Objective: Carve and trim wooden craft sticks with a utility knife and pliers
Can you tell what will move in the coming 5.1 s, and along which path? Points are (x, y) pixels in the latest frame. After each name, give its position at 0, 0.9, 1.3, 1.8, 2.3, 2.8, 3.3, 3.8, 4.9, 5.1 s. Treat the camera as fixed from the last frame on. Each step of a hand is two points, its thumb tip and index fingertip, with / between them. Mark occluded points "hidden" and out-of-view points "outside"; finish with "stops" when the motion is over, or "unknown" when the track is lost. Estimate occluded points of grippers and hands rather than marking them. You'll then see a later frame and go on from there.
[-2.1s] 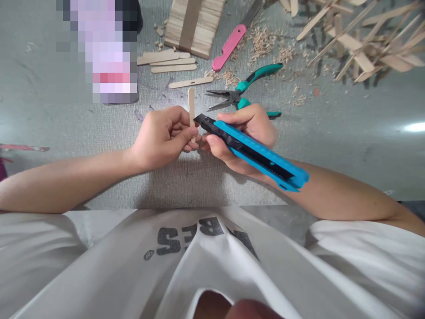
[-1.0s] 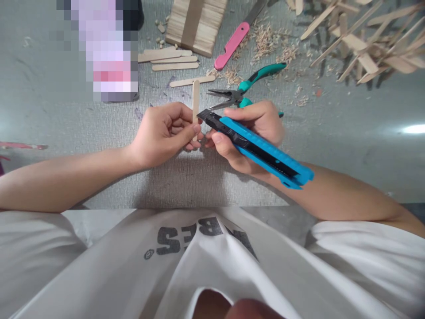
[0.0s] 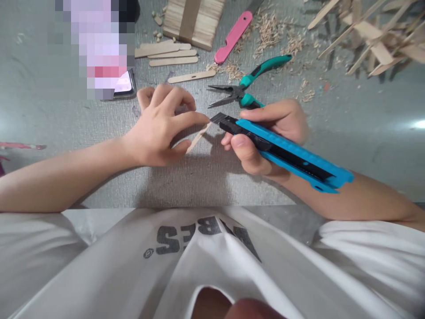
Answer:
blue utility knife: (282, 152) (267, 161) (263, 158) (266, 154) (268, 151) (262, 155) (256, 167) (251, 173) (265, 157) (265, 150)
wooden craft stick: (199, 136) (202, 142) (201, 143) (201, 141) (201, 143) (197, 148) (198, 148) (197, 148) (194, 138) (194, 137)
left hand: (194, 144)/(200, 125) (189, 132)/(187, 128) (188, 131)/(187, 131) (190, 126)/(188, 132) (189, 129)/(186, 131) (191, 126)/(186, 134) (186, 130)/(183, 133) (188, 133)/(184, 134) (205, 141)/(184, 145) (203, 130)/(183, 144)
right hand: (226, 142)/(239, 117) (204, 156)/(211, 142) (205, 152)/(206, 143) (209, 146)/(210, 141) (209, 148)/(213, 142) (206, 152)/(207, 145) (206, 156)/(203, 150) (202, 155)/(199, 155) (217, 156)/(221, 136) (218, 153)/(225, 129)

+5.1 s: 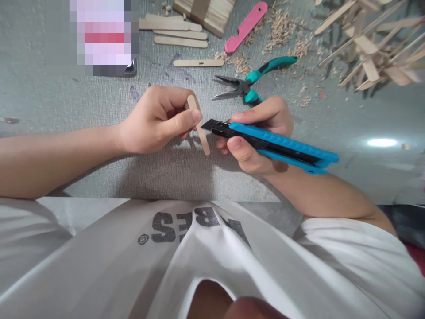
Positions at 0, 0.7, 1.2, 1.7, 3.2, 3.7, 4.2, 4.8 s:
blue utility knife: (270, 145) (267, 123) (272, 124) (269, 126) (276, 126) (273, 142) (267, 149) (257, 158)
wooden craft stick: (199, 126) (200, 123) (199, 126) (197, 126) (197, 120) stops
left hand: (212, 118)/(185, 133) (209, 119)/(191, 133) (215, 121)/(187, 134) (213, 131)/(186, 135) (207, 123)/(187, 129) (208, 121)/(186, 129) (207, 117)/(185, 128) (198, 106)/(182, 126)
right hand: (221, 145)/(231, 122) (239, 128)/(229, 119) (232, 131)/(235, 111) (229, 131)/(222, 112) (232, 133)/(231, 115) (221, 141)/(225, 120) (217, 142)/(221, 126) (207, 150)/(212, 135)

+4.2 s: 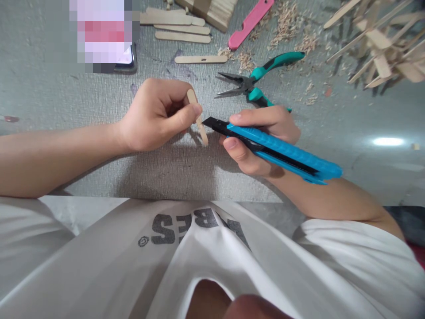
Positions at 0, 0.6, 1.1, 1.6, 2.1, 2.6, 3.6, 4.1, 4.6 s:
blue utility knife: (272, 150) (261, 158) (260, 158) (279, 131) (275, 141) (274, 147) (277, 140) (281, 139) hidden
wooden craft stick: (198, 119) (198, 116) (197, 117) (199, 121) (198, 119) (198, 117) (198, 119) (197, 120) (191, 104)
left hand: (210, 116)/(187, 127) (200, 105)/(183, 125) (206, 106)/(187, 124) (213, 111)/(192, 128) (210, 113)/(188, 124) (212, 111)/(190, 125) (216, 111)/(191, 125) (214, 111)/(191, 128) (198, 84)/(179, 103)
right hand: (219, 141)/(224, 125) (209, 149)/(215, 134) (211, 149)/(215, 136) (218, 140)/(220, 119) (222, 142)/(226, 119) (218, 153)/(221, 131) (221, 144)/(224, 121) (221, 144)/(224, 122) unknown

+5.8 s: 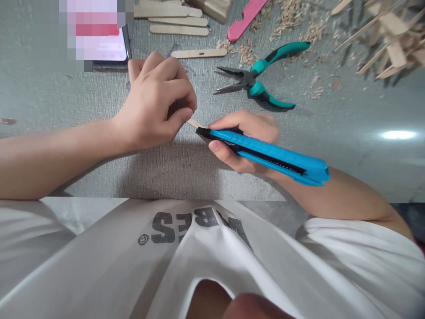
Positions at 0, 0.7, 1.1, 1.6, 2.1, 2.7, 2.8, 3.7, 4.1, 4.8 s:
blue utility knife: (263, 154) (267, 151) (270, 151) (268, 152) (251, 162) (236, 168) (234, 169) (234, 169) (237, 165) (249, 168)
left hand: (183, 109)/(186, 112) (165, 93)/(179, 90) (184, 112)/(188, 102) (191, 113)/(185, 119) (191, 112)/(185, 119) (192, 111)/(184, 120) (192, 111)/(184, 119) (192, 112)/(183, 120) (190, 116)/(188, 114) (189, 109)/(187, 115)
right hand: (207, 147)/(204, 135) (210, 140)/(212, 131) (211, 140)/(214, 134) (213, 137)/(212, 128) (205, 145)/(200, 135) (204, 147)/(201, 137) (203, 149)/(202, 138) (203, 149)/(201, 138) (204, 145)/(202, 135) (209, 151)/(206, 136)

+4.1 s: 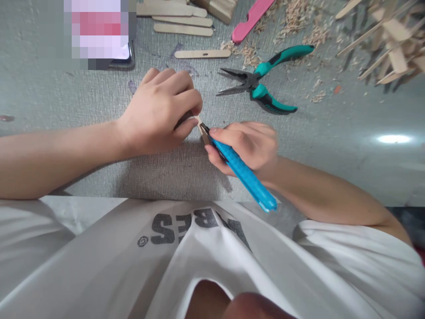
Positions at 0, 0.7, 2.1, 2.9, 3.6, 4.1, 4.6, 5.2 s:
blue utility knife: (239, 167) (251, 171) (243, 167) (244, 166) (251, 166) (250, 168) (253, 168) (255, 168)
wooden craft stick: (201, 127) (198, 129) (196, 133) (196, 133) (195, 135) (194, 136) (195, 135) (203, 121)
left hand: (192, 116)/(190, 114) (192, 109)/(189, 115) (191, 113)/(188, 126) (189, 116)/(193, 117) (186, 117)/(193, 117) (190, 119)/(188, 119) (190, 119)/(191, 118) (212, 112)/(189, 117)
right hand: (206, 146)/(204, 136) (211, 152)/(208, 138) (204, 151)/(204, 139) (203, 150)/(199, 139) (207, 148)/(202, 144) (208, 150)/(201, 146) (209, 151)/(204, 147) (215, 150)/(216, 145)

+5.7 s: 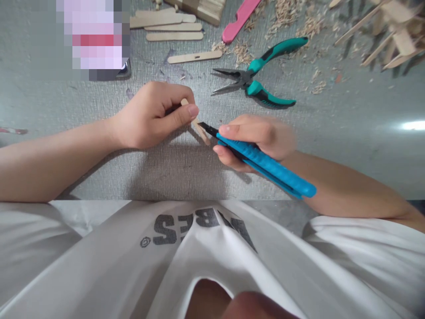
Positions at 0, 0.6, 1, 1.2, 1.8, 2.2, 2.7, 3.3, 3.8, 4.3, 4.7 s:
blue utility knife: (258, 160) (274, 152) (265, 158) (284, 139) (273, 149) (287, 142) (270, 153) (276, 147) (277, 147) (254, 161) (238, 171)
wooden craft stick: (195, 122) (198, 127) (194, 129) (194, 128) (193, 130) (193, 131) (193, 133) (193, 135) (193, 133) (193, 126) (194, 129)
left hand: (203, 110)/(181, 124) (202, 113)/(185, 128) (202, 118)/(183, 132) (201, 116)/(185, 130) (203, 119)/(182, 133) (200, 118)/(181, 133) (200, 122)/(180, 133) (200, 122)/(177, 134) (200, 121)/(179, 134) (196, 114)/(175, 129) (192, 121)/(180, 130)
right hand: (210, 149)/(210, 135) (219, 153)/(218, 133) (212, 152)/(211, 139) (217, 152)/(214, 141) (214, 149)/(211, 136) (217, 148)/(215, 141) (213, 150)/(207, 140) (213, 147)/(209, 139) (215, 147)/(212, 133) (205, 157)/(203, 145) (208, 153)/(198, 152)

